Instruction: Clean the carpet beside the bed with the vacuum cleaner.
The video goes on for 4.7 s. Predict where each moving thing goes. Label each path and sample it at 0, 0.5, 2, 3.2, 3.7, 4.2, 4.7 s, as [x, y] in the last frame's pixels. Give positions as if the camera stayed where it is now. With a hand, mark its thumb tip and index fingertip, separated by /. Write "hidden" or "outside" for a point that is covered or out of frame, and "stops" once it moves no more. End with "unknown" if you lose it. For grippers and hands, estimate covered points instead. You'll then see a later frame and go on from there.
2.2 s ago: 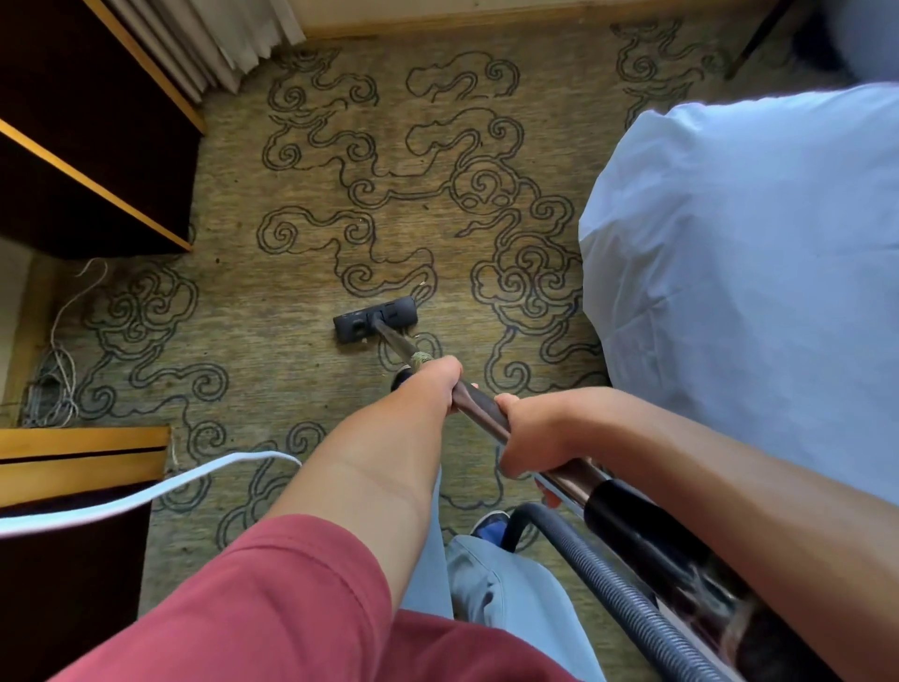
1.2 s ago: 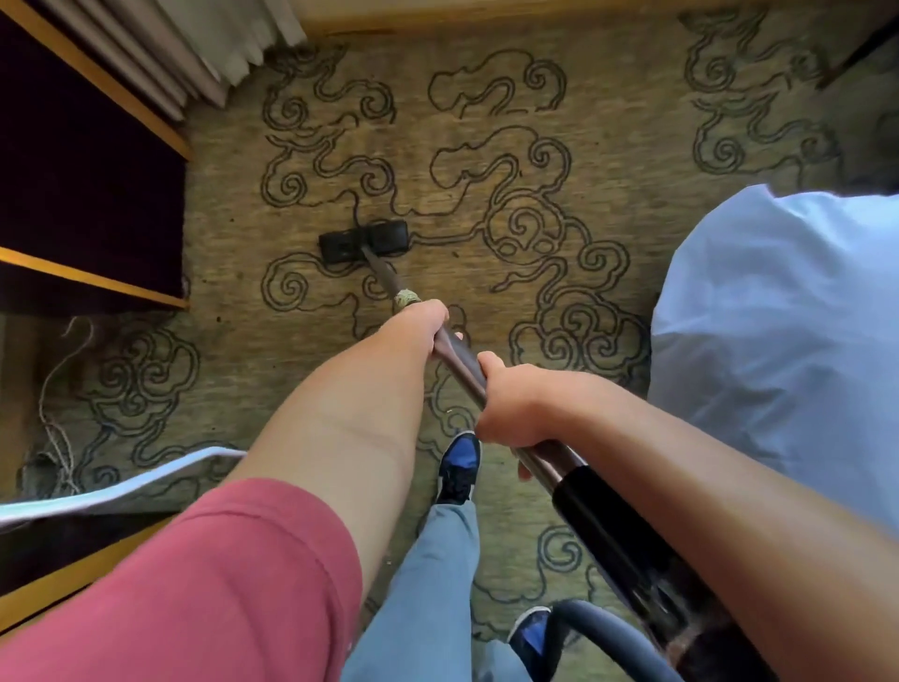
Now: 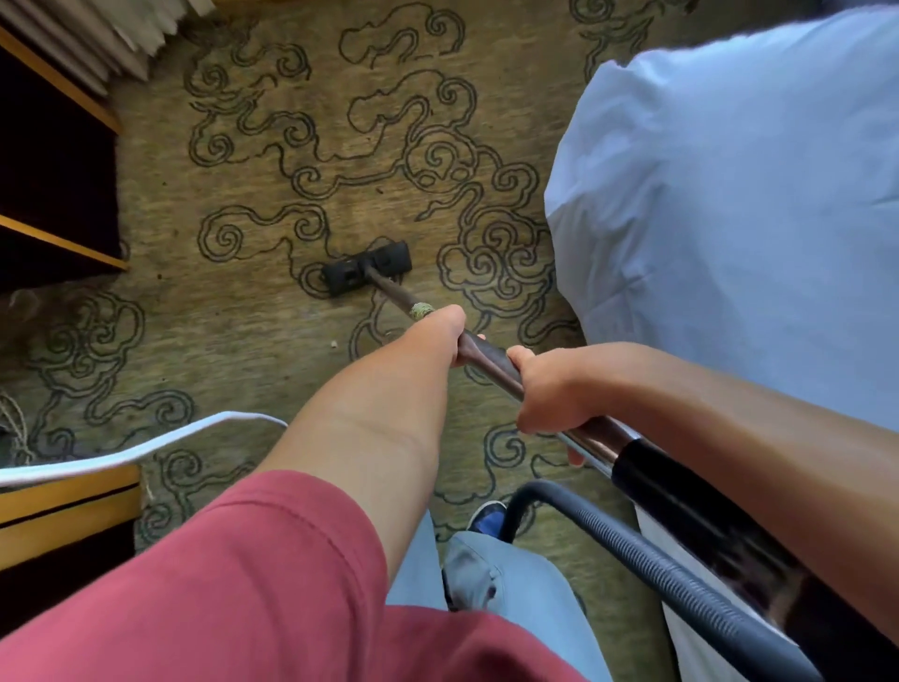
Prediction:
metal vacuum wand with black floor nozzle and hose: [473, 349] [517, 459] outside [368, 653] [235, 458] [260, 475] [316, 558]
left hand: [463, 323]/[469, 331] [505, 418]/[509, 429] [410, 588]/[414, 599] [368, 559]/[373, 566] [251, 405]/[254, 408] [267, 426]/[268, 433] [316, 495]/[328, 502]
right hand: [535, 411]/[519, 359] [599, 577]/[576, 494] outside outside [232, 563]/[226, 479] [271, 565]/[255, 484] outside/[331, 584]

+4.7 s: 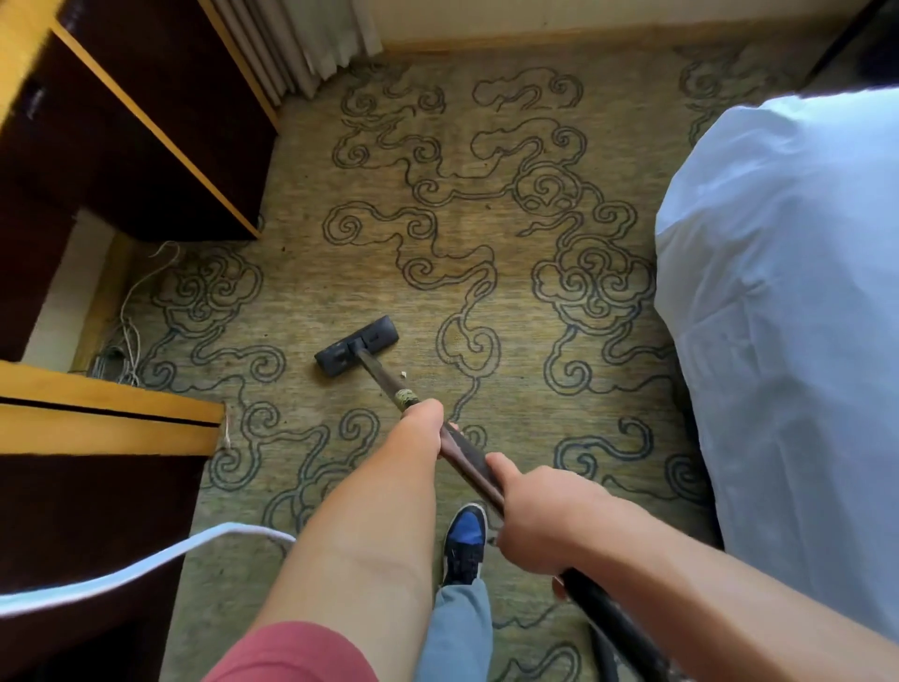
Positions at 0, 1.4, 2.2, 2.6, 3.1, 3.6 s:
metal vacuum wand with black floor nozzle and hose: [455, 446] outside outside outside [493, 478] [364, 383]
left hand: [441, 410]/[449, 421] [614, 678]/[600, 666] [602, 668]/[576, 659] [553, 599]/[540, 590] [469, 441]/[463, 444] [366, 353]/[356, 363]
right hand: [519, 533]/[491, 446] outside outside outside [563, 580]/[536, 482] [391, 437]/[393, 397]

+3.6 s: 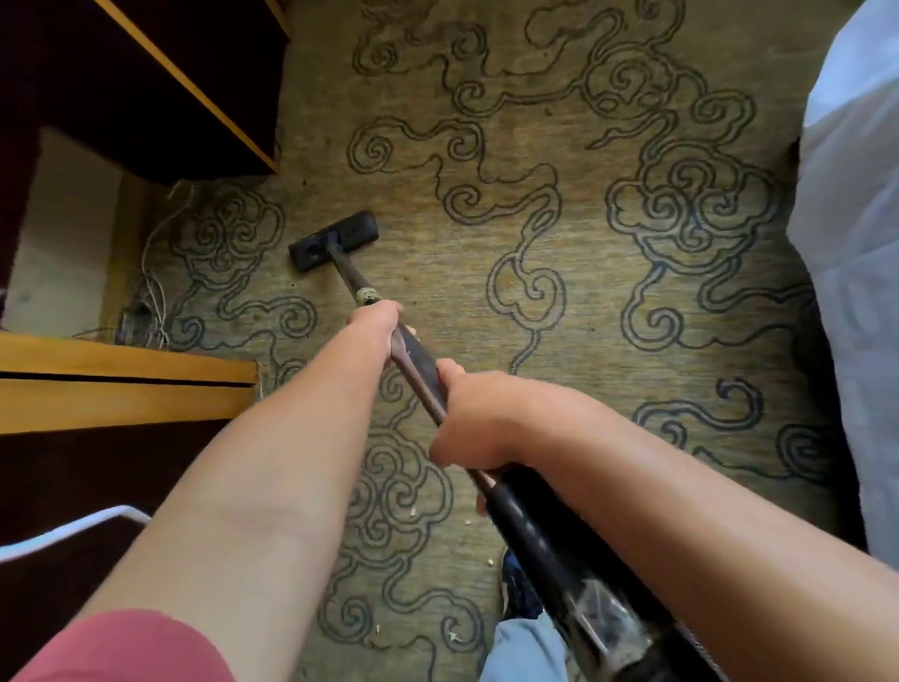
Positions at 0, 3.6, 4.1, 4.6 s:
metal vacuum wand with black floor nozzle and hose: [406, 350] outside outside outside
left hand: [407, 308]/[394, 321] outside outside outside

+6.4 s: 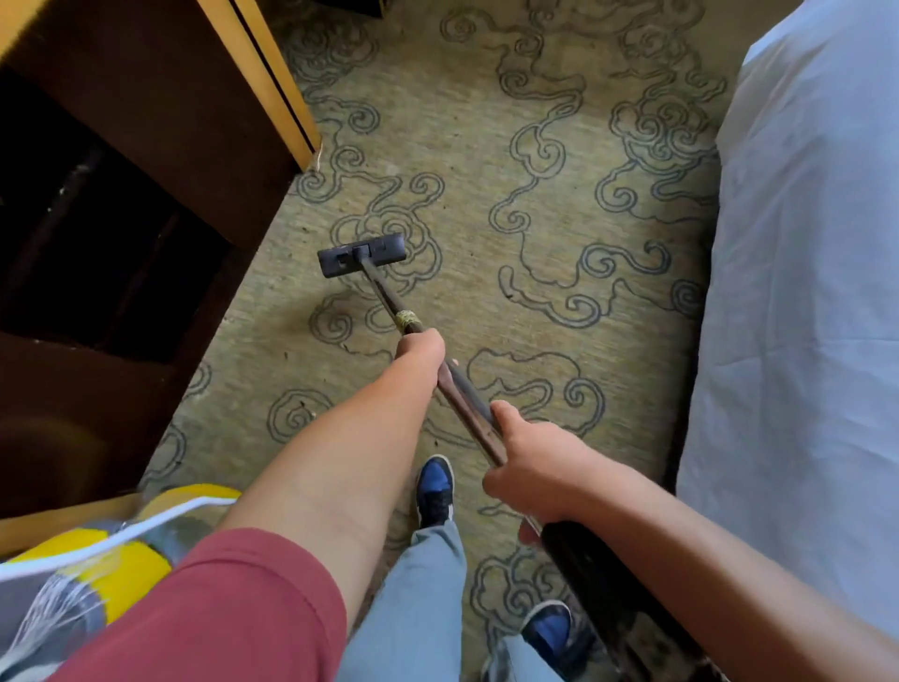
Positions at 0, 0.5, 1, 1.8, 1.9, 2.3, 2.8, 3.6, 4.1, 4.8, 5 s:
metal vacuum wand with black floor nozzle and hose: [451, 382] [372, 283] [391, 343] outside outside outside outside [368, 671] [307, 558] [265, 508] [266, 507]
left hand: [436, 337]/[433, 351] [367, 253]/[361, 263] [379, 307]/[382, 319] unknown
right hand: [494, 475]/[492, 409] [383, 338]/[401, 313] [418, 420]/[423, 361] outside outside outside outside outside outside/[345, 610] [281, 647]/[300, 550] [280, 644]/[300, 547]

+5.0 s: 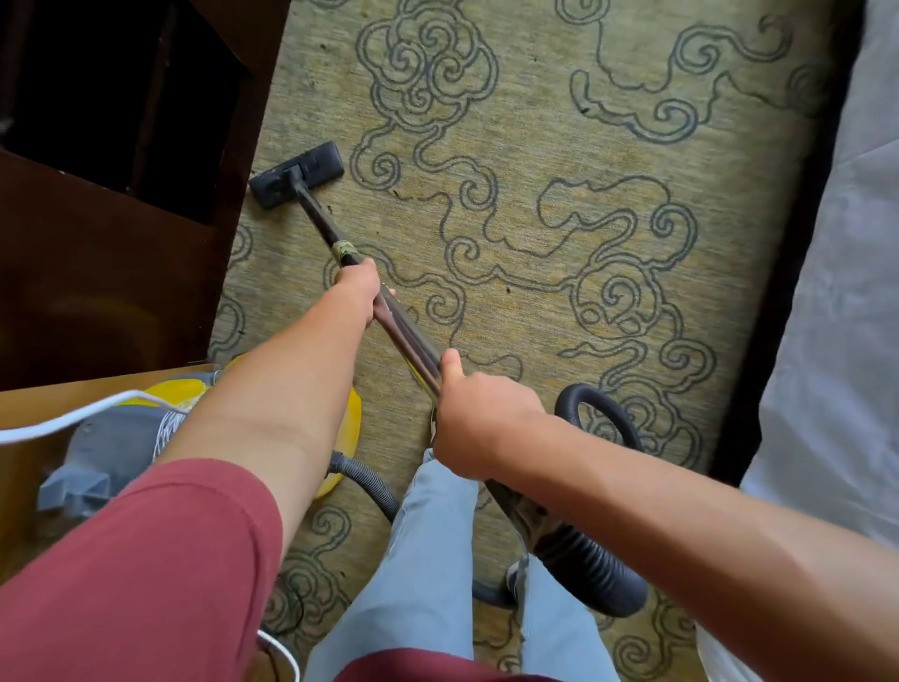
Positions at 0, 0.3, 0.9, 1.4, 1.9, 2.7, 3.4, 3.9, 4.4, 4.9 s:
metal vacuum wand with black floor nozzle and hose: [389, 312] [427, 325] [649, 533] [828, 664] [801, 594] [664, 437] [578, 185] [586, 98] [701, 219] [809, 431]
left hand: [370, 258]/[376, 279] [402, 271]/[407, 288] [585, 440]/[586, 457] [730, 532]/[746, 555] [731, 497]/[702, 485] [626, 360]/[597, 364] [541, 151]/[537, 165] [549, 85]/[549, 94] [653, 190]/[638, 198] [741, 370]/[721, 357]
right hand: [460, 422]/[455, 333] [520, 429]/[503, 334] outside/[824, 663] outside outside [831, 630]/[808, 570] [674, 267]/[685, 246] [695, 125]/[664, 86] outside/[866, 274] outside

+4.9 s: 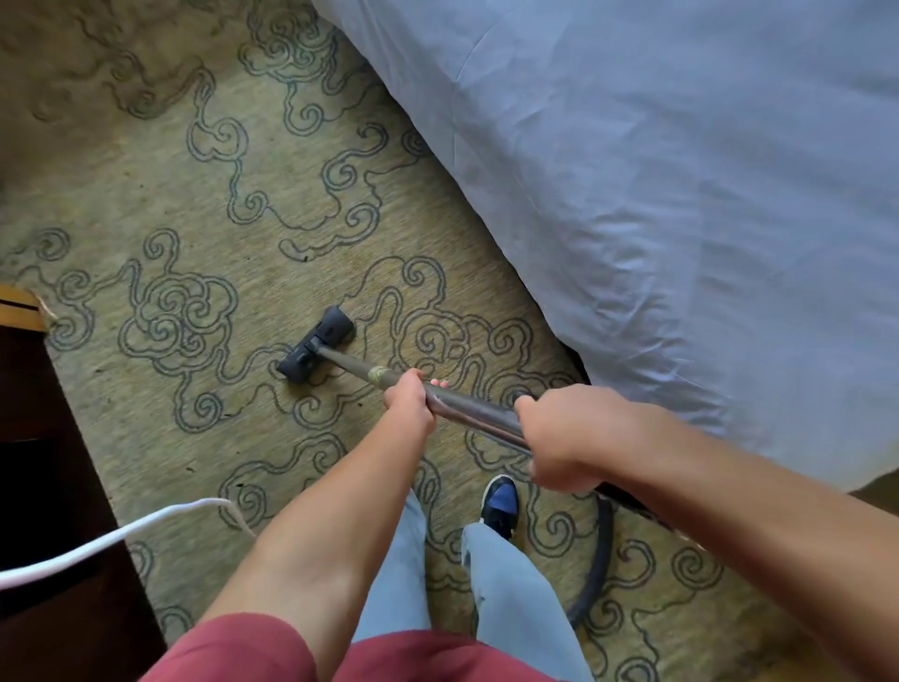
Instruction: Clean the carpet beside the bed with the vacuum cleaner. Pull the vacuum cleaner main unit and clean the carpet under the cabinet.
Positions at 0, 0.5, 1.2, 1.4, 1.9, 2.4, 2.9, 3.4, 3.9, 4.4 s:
metal vacuum wand with black floor nozzle and hose: [444, 402] [490, 399] [399, 337] [325, 325] [187, 302] [214, 375] [265, 504] [251, 570] [256, 591] [292, 592]
left hand: [428, 379]/[420, 378] [466, 366]/[459, 369] [374, 305]/[371, 308] [307, 293]/[307, 297] [186, 330]/[208, 351] [131, 548]/[119, 577] outside outside outside outside
right hand: [535, 450]/[527, 417] [616, 468]/[593, 420] [512, 417]/[509, 367] [405, 387]/[401, 343] [282, 335]/[283, 310] [309, 385]/[309, 357] [347, 492]/[343, 471] [330, 568]/[323, 536] [321, 588]/[311, 561] [349, 596]/[346, 566]

